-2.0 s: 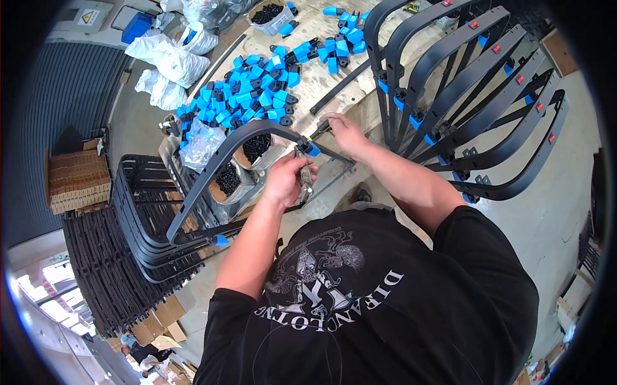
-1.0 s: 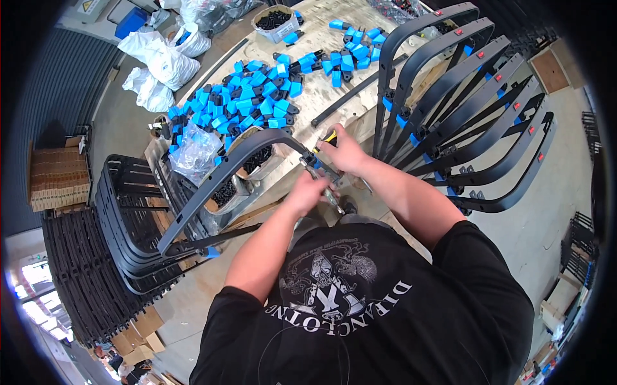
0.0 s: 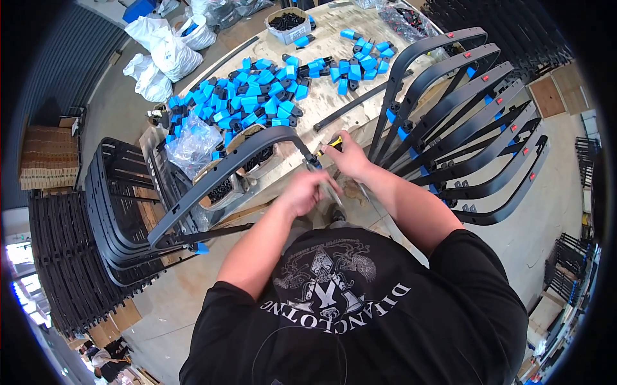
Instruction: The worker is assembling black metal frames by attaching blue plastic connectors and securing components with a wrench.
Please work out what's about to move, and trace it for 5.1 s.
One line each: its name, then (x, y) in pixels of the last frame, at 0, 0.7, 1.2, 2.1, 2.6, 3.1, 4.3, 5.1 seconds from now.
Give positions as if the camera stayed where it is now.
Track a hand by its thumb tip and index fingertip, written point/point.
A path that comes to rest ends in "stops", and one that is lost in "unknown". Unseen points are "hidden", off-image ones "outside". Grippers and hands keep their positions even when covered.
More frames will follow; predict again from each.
black metal frame with blue connectors: (202, 183) (204, 184) (203, 187) (206, 180) (206, 178) (211, 171) (248, 159) (243, 186)
silver wrench: (329, 188) (319, 179) (320, 185) (322, 183) (318, 191) (219, 203) (212, 190) (212, 190)
yellow and black T-handle hex key: (333, 142) (335, 143) (331, 144) (335, 143) (334, 142) (328, 144) (214, 174) (214, 174)
left hand: (322, 178)/(326, 179) (323, 178)/(326, 185) (324, 184)/(321, 183) (327, 181)/(321, 181) (321, 184)/(315, 184) (229, 206)/(225, 201) (212, 245)/(206, 241) (212, 242)/(214, 247)
right hand: (323, 149)/(335, 138) (322, 150)/(335, 139) (322, 150)/(334, 140) (332, 175)/(337, 165) (343, 179)/(353, 169) (324, 156)/(330, 137) (310, 193)/(320, 187) (311, 166)/(316, 162)

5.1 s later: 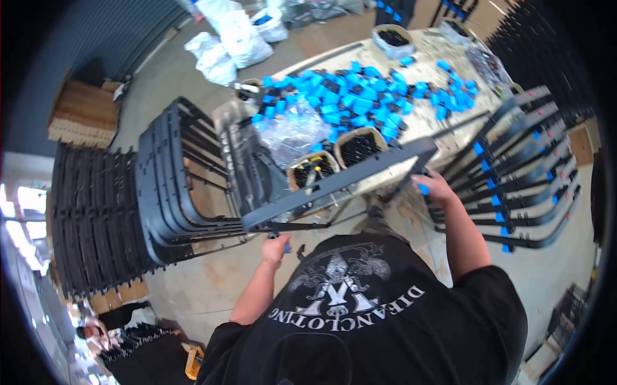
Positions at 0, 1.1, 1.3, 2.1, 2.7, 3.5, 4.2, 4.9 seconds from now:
black metal frame with blue connectors: (330, 185) (342, 180) (343, 184) (334, 183) (326, 182) (331, 185) stops
small red and black latch button: hidden hidden hidden hidden hidden hidden (285, 134) (295, 195)
left hand: (287, 236)/(287, 241) (291, 231)/(277, 227) (296, 236)/(286, 228) (289, 234)/(282, 226) (290, 241)/(281, 231) (285, 139)/(289, 135) (286, 141)/(285, 135) (301, 202)/(295, 188)
right hand: (414, 179)/(415, 176) (423, 185)/(433, 189) (425, 189)/(435, 192) (409, 182)/(409, 170) (335, 75)/(340, 71) (319, 126)/(322, 122) (318, 130)/(321, 125) (320, 124)/(326, 116)

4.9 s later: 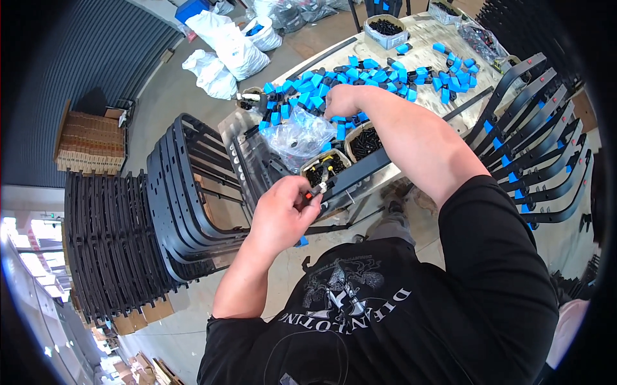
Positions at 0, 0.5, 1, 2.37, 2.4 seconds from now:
small red and black latch button: (309, 194) (318, 184) (325, 182) hidden hidden
left hand: (316, 201)/(308, 187) (327, 194)/(319, 181) (331, 190)/(322, 184) (331, 203)/(327, 184) (330, 204)/(325, 184)

